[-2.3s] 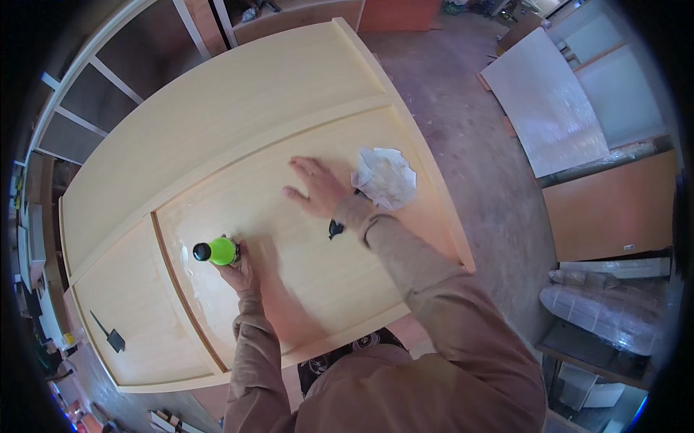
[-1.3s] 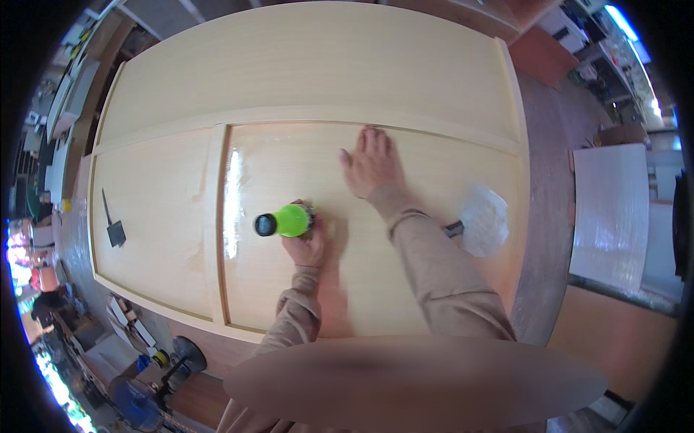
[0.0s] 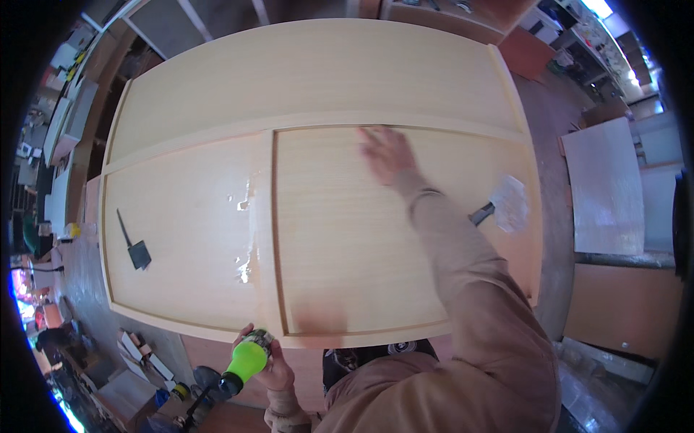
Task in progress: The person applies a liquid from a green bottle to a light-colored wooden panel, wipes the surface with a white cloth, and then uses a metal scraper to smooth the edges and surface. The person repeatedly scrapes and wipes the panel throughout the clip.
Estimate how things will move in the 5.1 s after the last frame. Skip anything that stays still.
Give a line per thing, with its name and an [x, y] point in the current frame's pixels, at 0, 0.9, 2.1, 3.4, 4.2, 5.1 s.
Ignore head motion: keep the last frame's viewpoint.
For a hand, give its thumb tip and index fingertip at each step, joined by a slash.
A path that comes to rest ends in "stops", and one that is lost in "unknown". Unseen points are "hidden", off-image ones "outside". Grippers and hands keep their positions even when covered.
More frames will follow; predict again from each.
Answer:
green plastic bottle: [248, 359] [248, 410] [402, 420] outside [122, 366] [167, 227]
left hand: [275, 340]/[243, 332] [274, 386]/[244, 383] [340, 391]/[302, 384] [325, 387]/[297, 386] [175, 353]/[159, 350] [196, 220]/[187, 215]
right hand: [364, 153]/[363, 134] [267, 177]/[275, 142] [492, 141]/[503, 139] [462, 142]/[466, 137] [271, 144]/[296, 123] [324, 235]/[313, 226]

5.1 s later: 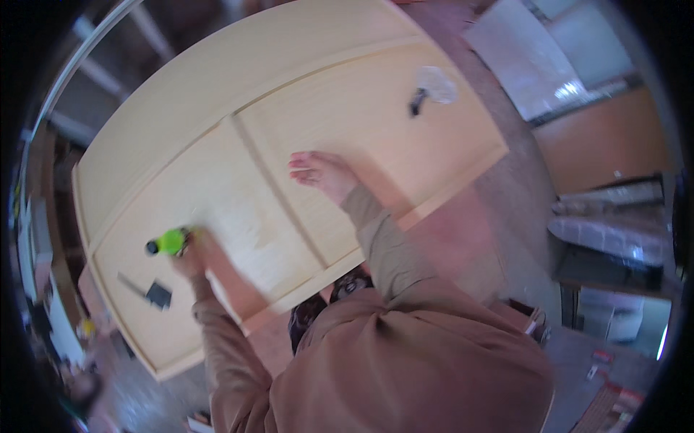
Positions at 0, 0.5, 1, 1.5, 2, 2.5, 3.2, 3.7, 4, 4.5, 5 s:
green plastic bottle: [171, 241] [165, 221] [168, 209] stops
white cloth: [437, 84] [430, 78] [430, 67] [347, 204] [259, 350] [268, 350] [272, 311] [235, 335] [206, 323] [234, 297] [226, 303]
left hand: [192, 231]/[182, 236] [188, 230]/[160, 236] [256, 271]/[248, 270] [317, 267]/[289, 256] [259, 331]/[242, 314] [259, 315]/[257, 310] [271, 275]/[263, 271] [237, 296]/[232, 291] [196, 324]/[191, 317] [216, 384]/[221, 383] [156, 356]/[162, 368]
right hand: [307, 155]/[295, 159] [415, 84]/[420, 78] [445, 65]/[447, 61] [351, 164]/[344, 163] [254, 276]/[246, 280] [266, 307]/[261, 295] [279, 268]/[268, 254] [249, 292]/[239, 285] [234, 293]/[213, 294] [258, 287]/[247, 284] [247, 300]/[241, 295]

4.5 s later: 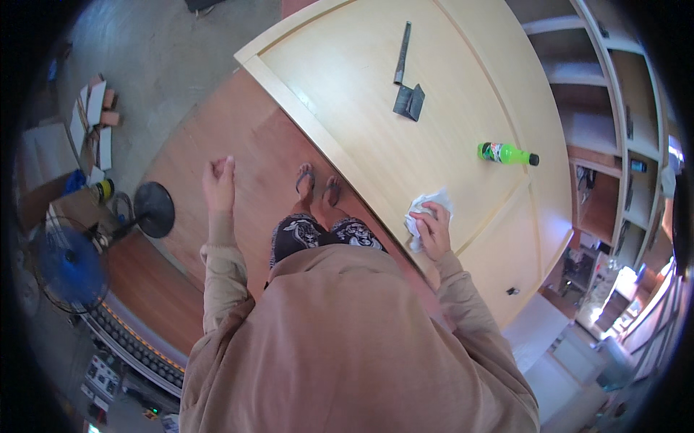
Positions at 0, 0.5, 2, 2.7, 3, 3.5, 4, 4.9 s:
white cloth: [427, 216] [420, 211] [388, 164] [376, 152] [378, 164] [361, 137] [371, 165] [392, 169]
left hand: [231, 155]/[227, 158] [266, 53]/[237, 58] [252, 60]/[236, 79] [264, 59]/[256, 76] [263, 60]/[254, 76] [252, 60]/[231, 75] [367, 152]/[360, 156] [183, 150]/[189, 167]
right hand: [415, 225]/[414, 211] [395, 210]/[402, 205] [351, 158]/[355, 159] [350, 148]/[357, 149] [354, 150]/[361, 153] [326, 120]/[334, 121] [364, 150]/[367, 145] [348, 158]/[357, 158]

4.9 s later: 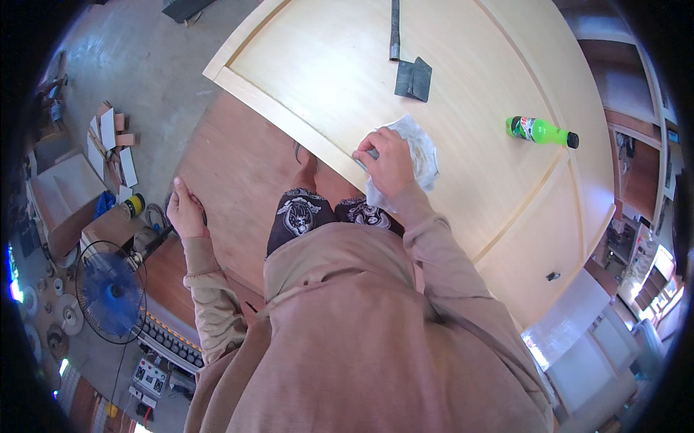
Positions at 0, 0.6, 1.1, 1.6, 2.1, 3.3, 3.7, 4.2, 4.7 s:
white cloth: [406, 160] [395, 157] [379, 132] [387, 136] [375, 151] [379, 137] [382, 136] [365, 142] [499, 181]
left hand: [182, 176]/[192, 190] [226, 176]/[222, 176] [264, 173]/[261, 171] [266, 176]/[260, 168] [283, 179]/[281, 173] [282, 168]/[276, 166] [300, 156]/[293, 152] [312, 136]/[304, 132] [329, 134]/[322, 124]
right hand: [354, 154]/[364, 153] [340, 144]/[347, 144] [329, 122]/[338, 118] [334, 140]/[343, 138] [357, 134]/[365, 131] [333, 140]/[339, 135] [338, 142]/[342, 134] [363, 121]/[368, 117] [528, 191]/[525, 190]

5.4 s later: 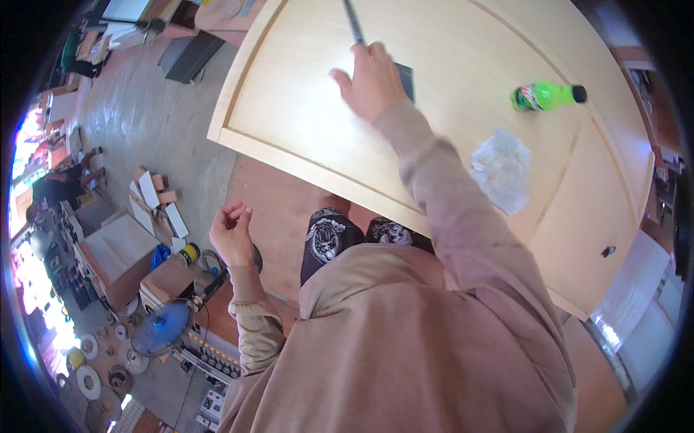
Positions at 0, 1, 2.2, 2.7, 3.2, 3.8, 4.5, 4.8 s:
long thin metal scraper: [354, 22] [412, 189] [360, 207] [364, 194] [355, 196] [344, 193] [321, 182] [308, 176]
left hand: [246, 207]/[239, 201] [243, 211]/[227, 203] [319, 204]/[326, 206] [355, 220]/[337, 193] [357, 222]/[346, 191] [351, 223]/[335, 187] [332, 214]/[311, 178] [318, 206]/[300, 171]
right hand: [340, 73]/[356, 57] [440, 197]/[442, 195] [397, 217]/[376, 199] [405, 210]/[379, 192] [400, 220]/[370, 197] [386, 217]/[360, 195] [364, 207]/[335, 181] [350, 201]/[323, 177]

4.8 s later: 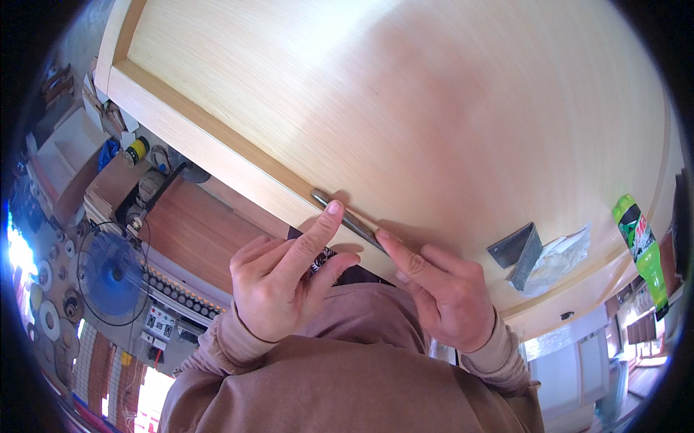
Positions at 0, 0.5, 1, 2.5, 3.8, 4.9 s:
long thin metal scraper: [354, 222] [327, 205] [288, 178] [167, 90] [433, 256] [425, 249]
left hand: [352, 269]/[337, 200] [327, 253]/[309, 179] [286, 226]/[265, 148] [183, 135]/[151, 68] [328, 241]/[266, 185] [413, 242]/[387, 215]
right hand: [407, 276]/[380, 226] [390, 267]/[357, 206] [355, 246]/[316, 180] [208, 133]/[183, 81] [457, 294]/[452, 262] [457, 281]/[446, 255]

